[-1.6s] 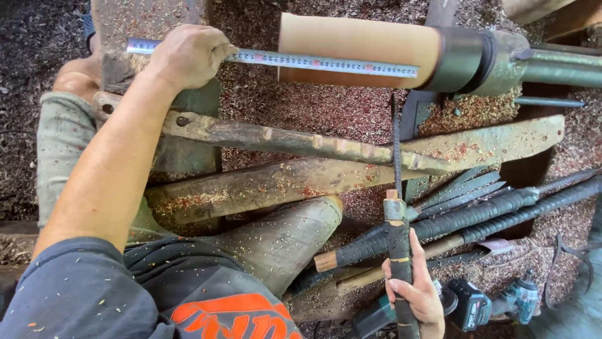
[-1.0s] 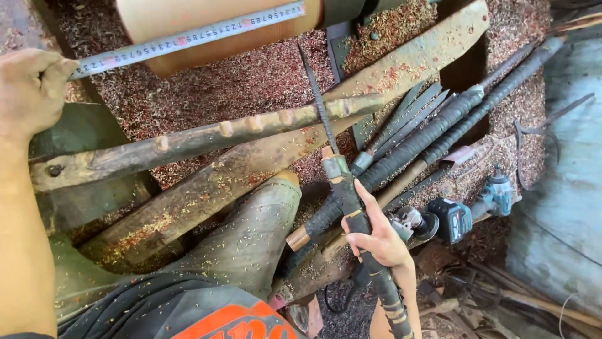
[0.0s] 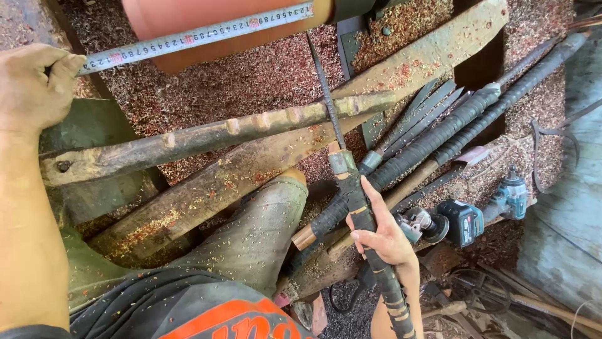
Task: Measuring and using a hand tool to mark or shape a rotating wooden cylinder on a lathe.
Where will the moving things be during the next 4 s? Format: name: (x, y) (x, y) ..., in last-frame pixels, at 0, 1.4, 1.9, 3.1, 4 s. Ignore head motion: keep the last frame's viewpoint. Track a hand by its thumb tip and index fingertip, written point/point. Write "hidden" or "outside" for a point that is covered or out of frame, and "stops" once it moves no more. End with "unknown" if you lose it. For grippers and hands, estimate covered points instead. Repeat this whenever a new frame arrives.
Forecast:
metal measuring tape strip: (165, 45) (397, 123) (443, 21) stops
narrow chisel with half-wrapped wooden handle: (360, 212) (519, 248) (441, 191) (436, 186) hidden
notched tool rest bar with holes: (220, 133) (220, 133) (190, 119) (229, 117) (229, 117)
left hand: (72, 65)/(69, 64) (354, 152)/(362, 142) (288, 131)/(289, 110) (280, 162)/(294, 143) (259, 77)/(236, 30)
right hand: (353, 238)/(362, 180) (538, 249)/(537, 218) (429, 190)/(461, 180) (413, 195)/(428, 192) unknown

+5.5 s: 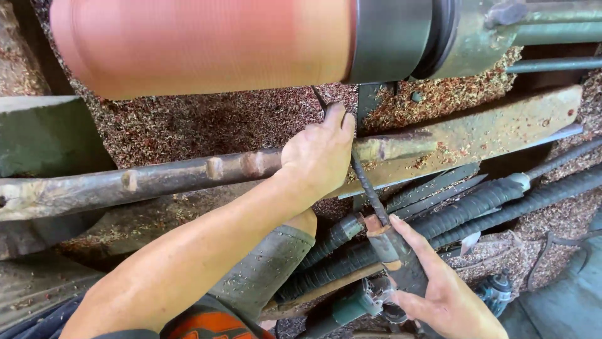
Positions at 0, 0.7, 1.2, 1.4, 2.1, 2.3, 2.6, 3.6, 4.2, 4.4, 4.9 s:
narrow chisel with half-wrapped wooden handle: (410, 273) (398, 262) (394, 259) (392, 261) (392, 264) (391, 265) (391, 268) (392, 277) (389, 284) (387, 285) outside
left hand: (337, 148)/(342, 123) (334, 148)/(340, 119) (333, 148)/(340, 117) (334, 147)/(340, 117) (333, 147)/(341, 113) (334, 148)/(342, 112) (333, 150)/(341, 110) (333, 144)/(341, 112) (338, 143)/(349, 112) (345, 141)/(351, 115) (330, 168)/(350, 147)
right hand: (393, 305)/(394, 226) (391, 293)/(390, 217) (388, 289)/(391, 218) (389, 289)/(390, 218) (387, 284)/(389, 218) (387, 283)/(389, 220) (385, 282)/(388, 220) (381, 274)/(381, 215) (381, 275)/(383, 217) (385, 281)/(387, 217) outside/(390, 267)

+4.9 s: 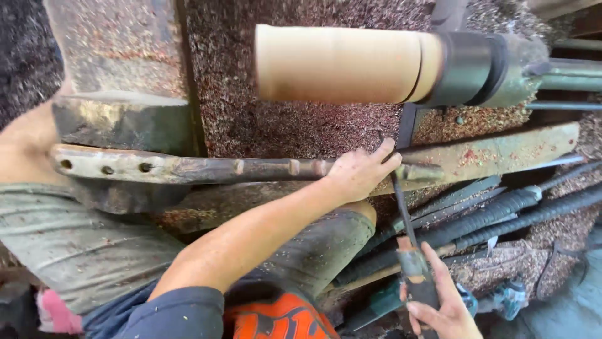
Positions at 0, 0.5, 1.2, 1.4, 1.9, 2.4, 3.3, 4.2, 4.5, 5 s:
narrow chisel with half-wrapped wooden handle: (421, 290) outside (464, 272) stops
chisel with thick black-wrapped handle: (381, 237) (381, 237) (386, 255) (378, 225) (396, 263) (400, 323) (396, 319) (413, 273) (407, 272) (376, 271)
notched tool rest bar with holes: (246, 169) (246, 169) (246, 169) (246, 169) (246, 169) (246, 169) (250, 145) (248, 158) stops
left hand: (378, 173)/(392, 158) (312, 115)/(312, 41) (265, 115)/(258, 68) (259, 156)/(256, 114) (250, 140)/(252, 107) (317, 231)/(331, 183) (342, 185)/(365, 159) (368, 164)/(380, 146) (364, 169)/(380, 145) (363, 169)/(384, 146)
right hand: (411, 313)/(422, 251) outside (372, 250)/(410, 253) (360, 222)/(390, 225) (364, 253)/(372, 254) (359, 320)/(411, 313) outside/(402, 294) (406, 322)/(418, 249) (397, 318)/(413, 252) (357, 317)/(385, 259)

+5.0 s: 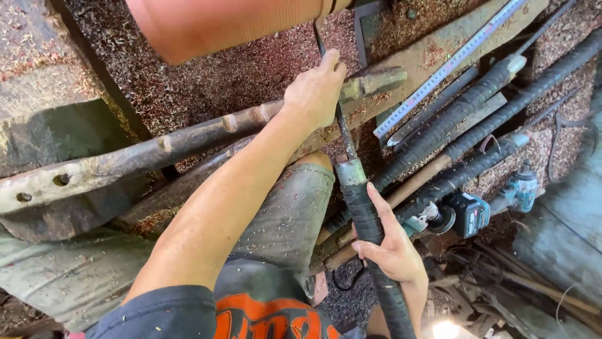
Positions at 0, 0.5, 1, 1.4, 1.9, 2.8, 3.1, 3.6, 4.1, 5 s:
chisel with thick black-wrapped handle: (359, 200) (356, 201) (389, 187) (382, 189) (351, 199) (383, 187) (376, 190) (354, 197) (346, 200) (362, 195)
left hand: (324, 104)/(337, 71) (322, 103)/(338, 68) (332, 89)/(335, 64) (326, 94)/(334, 65) (323, 94)/(335, 64) (318, 92)/(325, 65) (316, 95)/(327, 62) (314, 97)/(330, 61) (315, 97)/(331, 59) (314, 96)/(326, 62)
right hand: (356, 249)/(371, 187) (348, 247)/(364, 188) (394, 236)/(393, 173) (386, 238)/(387, 178) (344, 244)/(357, 189) (388, 236)/(382, 177) (380, 238)/(378, 180) (351, 244)/(360, 189) (338, 247)/(351, 193) (363, 243)/(367, 186)

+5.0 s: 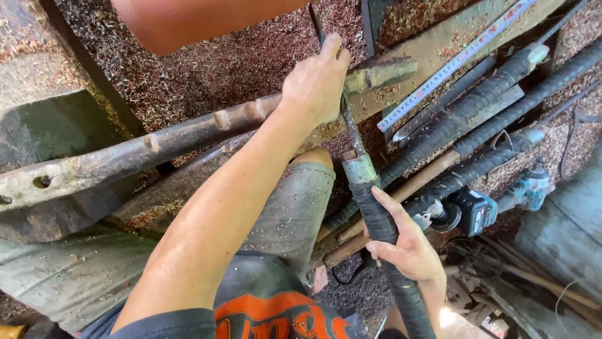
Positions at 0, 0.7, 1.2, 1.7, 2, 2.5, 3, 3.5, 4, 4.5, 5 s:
chisel with thick black-wrapped handle: (371, 201) (354, 203) (362, 245) (371, 237) (373, 227) (347, 245) (313, 232) (316, 211) (316, 208) (298, 219) (278, 231)
notched tool rest bar with holes: (199, 129) (199, 129) (199, 129) (199, 129) (199, 129) (196, 120) (135, 148) (120, 155) stops
left hand: (322, 96)/(336, 59) (319, 97)/(343, 48) unknown
right hand: (371, 250)/(376, 191) (345, 251)/(358, 197) (355, 292)/(370, 238) (365, 283)/(380, 227) (368, 273)/(383, 218) (341, 292)/(359, 227) (317, 285)/(328, 210) (326, 270)/(325, 188) (325, 263)/(327, 188) (301, 275)/(309, 209) (270, 288)/(287, 224)

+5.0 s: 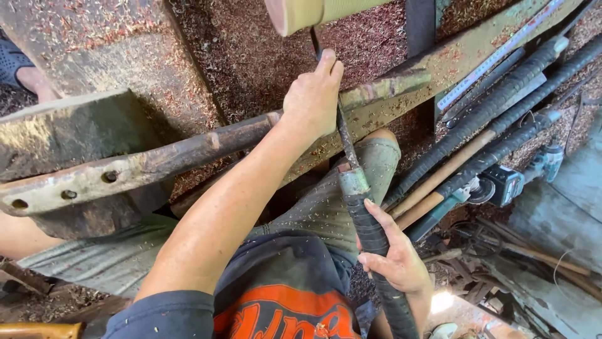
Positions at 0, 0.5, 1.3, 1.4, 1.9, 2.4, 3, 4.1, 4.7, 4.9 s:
chisel with thick black-wrapped handle: (364, 210) (368, 207) (403, 185) (403, 184) (384, 199) (361, 213) (397, 191) (401, 186) (380, 202) (369, 206)
left hand: (322, 111)/(333, 64) (319, 110)/(328, 67) (328, 107)/(326, 69) (327, 108)/(325, 67) (323, 113)/(327, 67) (318, 118)/(331, 66) (322, 107)/(322, 86) (327, 106)/(322, 84) (325, 112)/(327, 87) (323, 115)/(328, 87)
right hand: (361, 262)/(369, 204) (368, 257)/(371, 200) (417, 233)/(401, 177) (415, 234)/(401, 178) (392, 247)/(385, 192) (359, 265)/(367, 209) (411, 243)/(397, 187) (413, 234)/(400, 182) (384, 252)/(382, 197) (372, 257)/(374, 202)

